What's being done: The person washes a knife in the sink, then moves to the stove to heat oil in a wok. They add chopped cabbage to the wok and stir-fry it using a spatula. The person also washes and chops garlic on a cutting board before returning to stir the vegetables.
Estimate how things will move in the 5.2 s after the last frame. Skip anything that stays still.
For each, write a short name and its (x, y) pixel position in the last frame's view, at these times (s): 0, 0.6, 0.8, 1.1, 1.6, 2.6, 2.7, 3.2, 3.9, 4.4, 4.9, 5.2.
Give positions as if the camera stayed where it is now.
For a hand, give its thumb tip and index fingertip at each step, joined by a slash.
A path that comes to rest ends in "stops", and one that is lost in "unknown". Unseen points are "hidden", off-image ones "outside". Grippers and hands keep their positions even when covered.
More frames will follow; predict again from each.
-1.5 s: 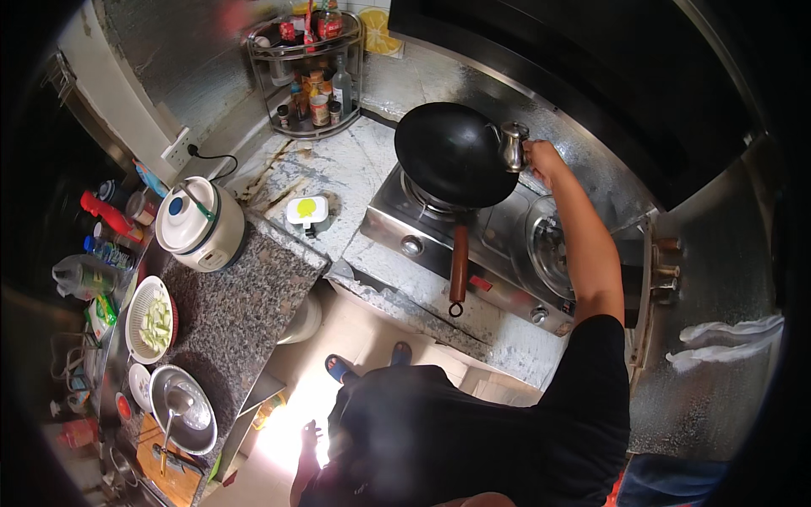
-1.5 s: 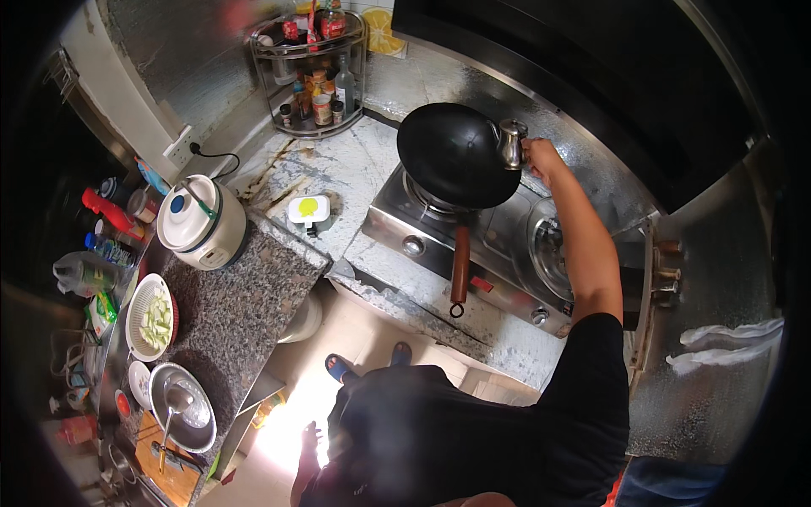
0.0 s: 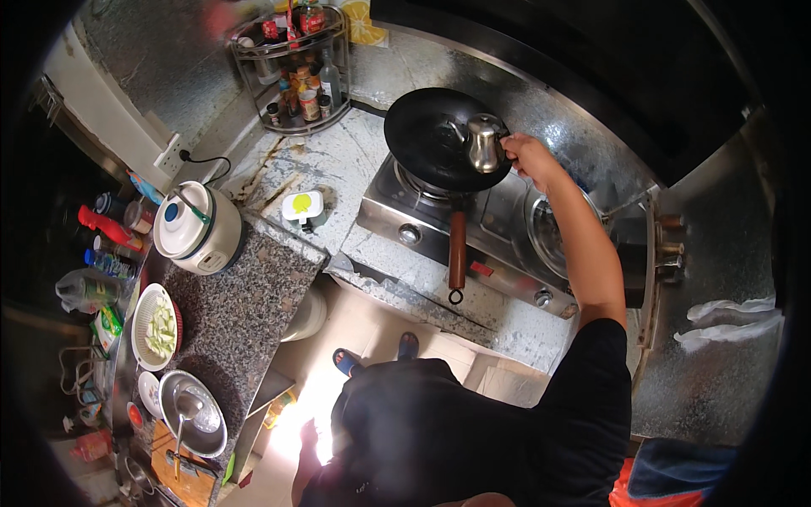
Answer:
small steel oil pot: (483, 143) (531, 142) (511, 119) (475, 126) (516, 147) (480, 115) (495, 118) (522, 163) (508, 122) (295, 135) (275, 188) (288, 181)
left hand: (314, 414)/(314, 417) (311, 407)/(310, 410) (315, 414)/(314, 418) (317, 419)/(317, 423) (309, 403)/(308, 406) (315, 418)/(316, 420) (320, 420)/(321, 421) (306, 405)/(303, 406) (314, 415)/(314, 415) (315, 433)/(316, 435) (331, 468)/(335, 471) (333, 457)/(339, 461)
right hand: (504, 142)/(510, 149) (544, 139)/(547, 147) (524, 116)/(528, 124) (497, 124)/(506, 132) (540, 156)/(544, 165) (496, 112)/(499, 121) (512, 117)/(514, 125) (545, 166)/(549, 175) (536, 135)/(536, 142) (323, 148)/(326, 152) (284, 195)/(286, 199) (293, 190)/(294, 192)

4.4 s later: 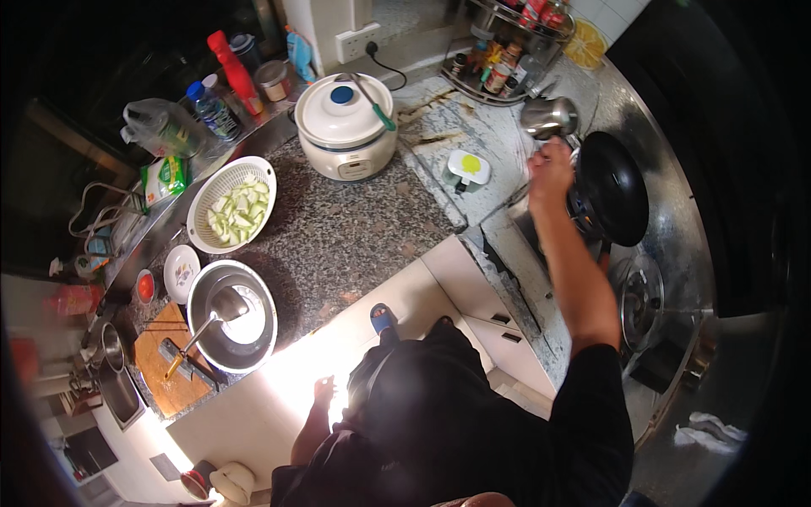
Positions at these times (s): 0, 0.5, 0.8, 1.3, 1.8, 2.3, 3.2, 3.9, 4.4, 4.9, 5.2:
small steel oil pot: (549, 118) (439, 133) (444, 132) (430, 132) stops
black wok with wooden handle: (612, 188) (612, 188) (612, 188) (612, 188) (612, 188) (615, 191) (620, 198) (626, 204) (633, 213) stops
left hand: (333, 378)/(331, 379) (339, 420)/(339, 424) (352, 412)/(351, 416) (323, 409)/(319, 409) (283, 397)/(284, 396) (339, 381)/(335, 377) (340, 399)/(339, 400) (326, 387)/(326, 387) stops
right hand: (551, 140)/(551, 145) (437, 143)/(435, 147) (439, 142)/(436, 143) (408, 205)/(408, 198) (406, 383)/(410, 381) (459, 395)/(459, 397) (586, 271)/(585, 276) (585, 293)/(586, 295) stops

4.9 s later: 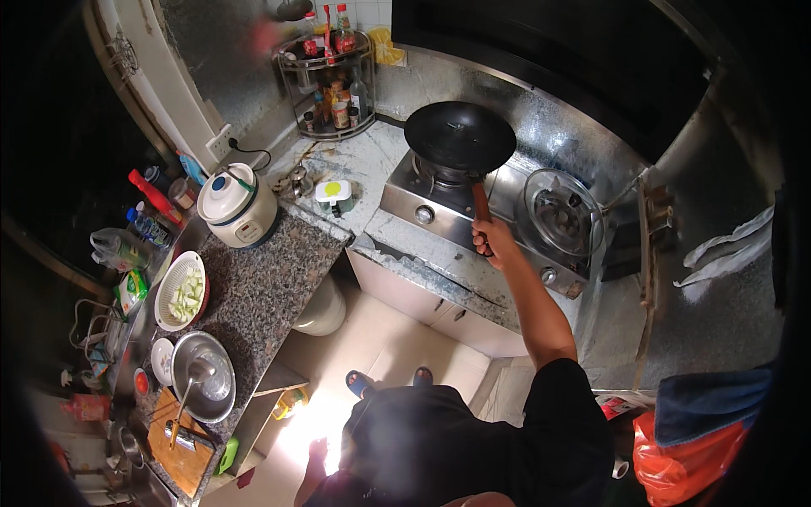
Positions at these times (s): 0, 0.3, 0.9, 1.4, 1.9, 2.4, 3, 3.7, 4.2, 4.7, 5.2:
metal spatula with yellow handle: (182, 401) (182, 401) (182, 401) (182, 401) (182, 401) (182, 401) (184, 404) (186, 408) (175, 363) (204, 379) (216, 377)
left hand: (325, 435)/(326, 437) (320, 431)/(322, 434) (325, 434)/(327, 437) (321, 431)/(323, 434) (330, 437)/(333, 439) (343, 442)/(344, 445) (323, 471)/(326, 472) outside (324, 499)/(332, 500) (315, 496)/(320, 498) (303, 485)/(308, 487)
right hand: (474, 224)/(476, 225) (473, 230)/(473, 228) (472, 219)/(475, 224) (473, 229)/(474, 227) (472, 221)/(475, 225) (511, 205)/(487, 211) (343, 383)/(347, 382) (188, 424)/(181, 415) (165, 380)/(168, 369) (218, 392)/(209, 388) (239, 395)/(232, 396)

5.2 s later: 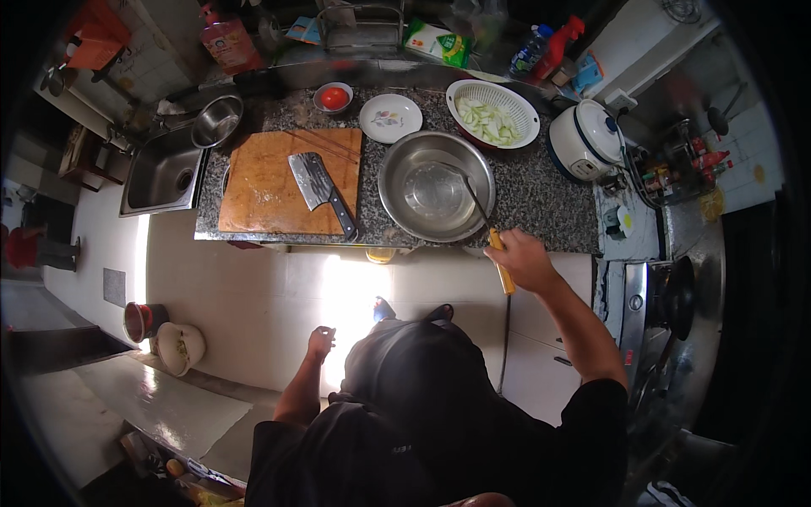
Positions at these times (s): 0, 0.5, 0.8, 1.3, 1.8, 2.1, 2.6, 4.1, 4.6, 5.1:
metal spatula with yellow handle: (483, 215) (439, 229) (437, 231) (441, 232) (443, 223) (449, 219) stops
white plastic colander: (492, 114) (492, 114) (492, 114) (492, 114) (492, 114) (492, 114) (483, 113) (514, 95) (424, 175) (281, 161)
chopped pale green vegetables: (488, 122) (488, 122) (488, 122) (488, 122) (488, 122) (488, 122) (480, 121) (514, 106) (426, 185) (290, 157)
left hand: (334, 329)/(331, 333) (357, 320)/(355, 322) (401, 297)/(402, 300) (443, 272)/(446, 279) (415, 276)/(415, 282) (353, 320)/(350, 323) (404, 392)/(404, 396) (385, 220)/(374, 216) (362, 200)/(370, 199) (271, 203)/(275, 184)
right hand: (500, 258)/(492, 251) (460, 272)/(454, 253) (487, 263)/(483, 263) (513, 284)/(493, 280) (527, 253)/(522, 253) (530, 146)/(534, 145) (517, 121)/(523, 117) (544, 126)/(540, 124) (491, 155)/(489, 150) (502, 250)/(502, 245)

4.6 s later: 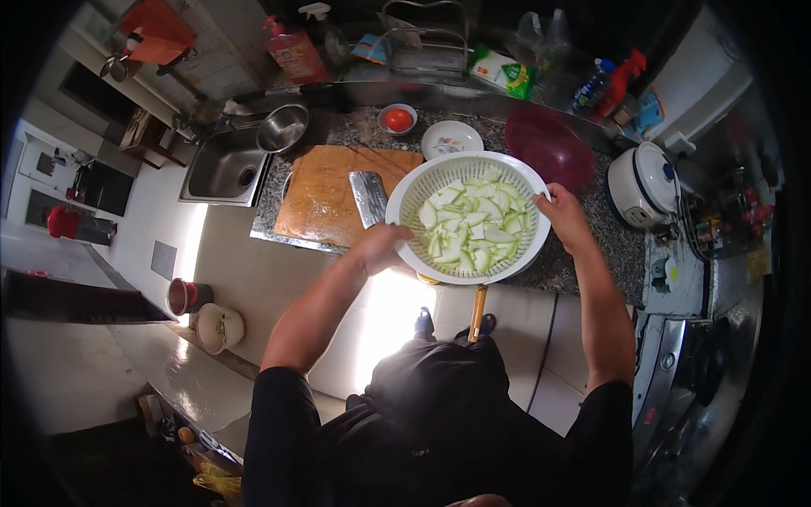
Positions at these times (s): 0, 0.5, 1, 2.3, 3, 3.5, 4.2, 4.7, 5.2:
metal spatula with yellow handle: (480, 302) (480, 302) (480, 302) (587, 345) (664, 437) (642, 472) (621, 484) (620, 492) (641, 497)
white plastic colander: (469, 217) (336, 183) (334, 163) (409, 165) (644, 238) (744, 324) (732, 354) (746, 376) (755, 319)
chopped pale green vegetables: (471, 226) (348, 179) (339, 174) (400, 175) (623, 231) (733, 312) (714, 353) stops
left hand: (411, 232)/(419, 229) (325, 221)/(331, 203) (319, 212)/(321, 195) (365, 214)/(367, 194) (594, 265)/(592, 239) (724, 315)/(727, 297) (728, 338)/(742, 320) (739, 355)/(752, 367) (741, 318)/(743, 309)
right hand: (541, 198)/(540, 192) (542, 292)/(543, 286) (502, 335)/(506, 325) (535, 311)/(540, 303) (621, 437)/(619, 431) (598, 493)/(598, 488) outside/(574, 502) outside/(574, 505) outside

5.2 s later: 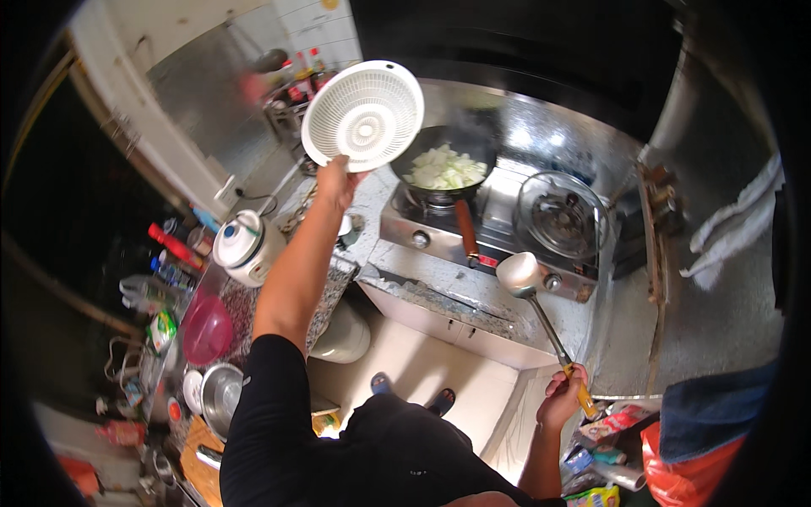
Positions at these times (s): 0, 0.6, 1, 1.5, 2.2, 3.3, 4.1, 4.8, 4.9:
metal spatula with yellow handle: (549, 330) (514, 261) (442, 268) (473, 272) (470, 186) (470, 149) (441, 152) (488, 151) (471, 155)
white plastic colander: (362, 117) (207, 327) (210, 410) (211, 331) stops
chopped pale green vegetables: (445, 169) (445, 169) (445, 169) (445, 169) (445, 169) (439, 161) (416, 161) (436, 163) (438, 163)
left hand: (346, 155)/(347, 145) (209, 380)/(210, 372) (215, 444)/(217, 435) (178, 370)/(179, 366) (472, 244)/(475, 250) (448, 255)/(445, 256) stops
right hand: (582, 373)/(574, 366) (573, 318)/(562, 303) (497, 313)/(483, 304) (527, 323)/(522, 307) (492, 206)/(478, 197) (481, 125)/(483, 137) (456, 153)/(459, 151) (492, 121)/(496, 131) (482, 133)/(485, 140)

